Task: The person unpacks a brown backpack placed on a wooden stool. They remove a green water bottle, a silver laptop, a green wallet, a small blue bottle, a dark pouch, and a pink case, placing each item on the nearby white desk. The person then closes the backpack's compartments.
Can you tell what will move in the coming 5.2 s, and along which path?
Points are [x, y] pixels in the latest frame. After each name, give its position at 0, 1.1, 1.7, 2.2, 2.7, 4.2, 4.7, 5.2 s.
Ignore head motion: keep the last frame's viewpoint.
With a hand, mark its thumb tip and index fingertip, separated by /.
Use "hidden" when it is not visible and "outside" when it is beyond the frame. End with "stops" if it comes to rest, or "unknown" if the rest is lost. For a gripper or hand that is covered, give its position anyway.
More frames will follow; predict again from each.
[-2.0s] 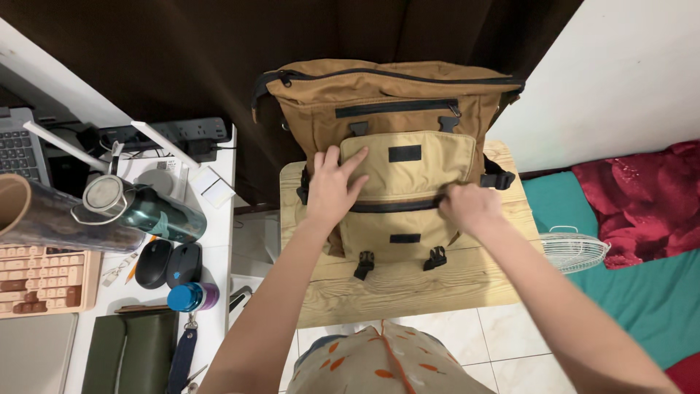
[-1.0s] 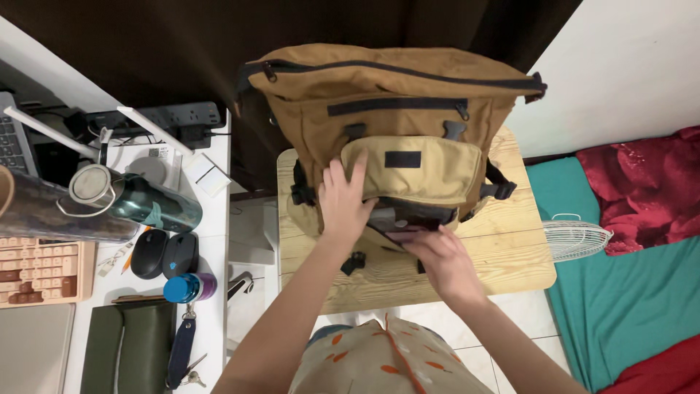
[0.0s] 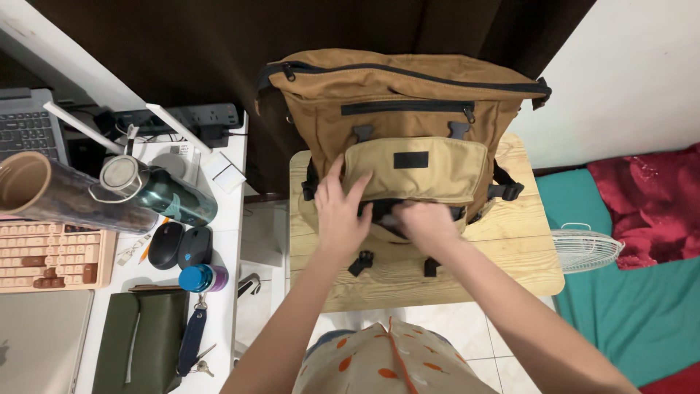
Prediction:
small clear square case: hidden [385, 265] [317, 268] [320, 268] stops
left hand: [367, 207]/[368, 172] [380, 267]/[378, 252] [308, 265]/[302, 267] [357, 257]/[364, 236] [382, 254]/[387, 237] [393, 255]/[413, 244] [391, 256]/[409, 245] [389, 262]/[398, 257]
right hand: [403, 225]/[402, 217] [419, 239]/[411, 230] [421, 234]/[408, 223] [410, 230]/[407, 229] [398, 232]/[397, 221] [485, 254]/[501, 249] [421, 239]/[411, 231] [388, 240]/[391, 243]

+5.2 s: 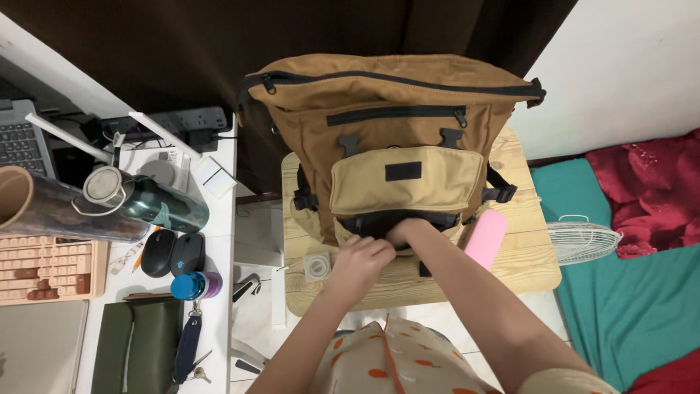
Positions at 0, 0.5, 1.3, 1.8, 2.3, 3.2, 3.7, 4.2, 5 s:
left hand: [380, 263]/[389, 258] [361, 245]/[358, 221] [349, 227]/[349, 203] [351, 219]/[349, 209] [366, 189]/[330, 155] [423, 248]/[444, 228] [438, 241]/[439, 237] [435, 240]/[437, 236] [432, 246]/[436, 238]
right hand: [381, 239]/[385, 242] [391, 236]/[397, 237] [357, 213]/[359, 202] [452, 206]/[454, 198] [460, 177]/[486, 154] [418, 262]/[435, 243] [433, 260]/[435, 254] [435, 255]/[431, 253] [431, 255]/[441, 244]

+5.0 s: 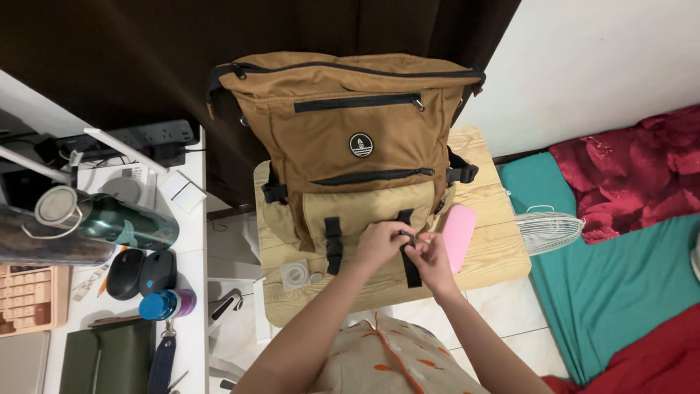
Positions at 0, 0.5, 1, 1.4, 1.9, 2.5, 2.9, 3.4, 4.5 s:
left hand: [408, 240]/[412, 231] [397, 235]/[408, 230] [334, 232]/[325, 232] [339, 245]/[322, 242] [340, 237]/[330, 234] [340, 240]/[331, 237] [343, 238]/[325, 232] [472, 199]/[478, 169] [462, 180]/[468, 170]
right hand: [409, 249]/[419, 238] [404, 241]/[410, 229] [380, 257]/[389, 245] [338, 265]/[346, 255] [341, 257]/[337, 255] [337, 255]/[345, 237] [383, 243]/[375, 235] [478, 166]/[462, 165] [465, 152]/[465, 153]

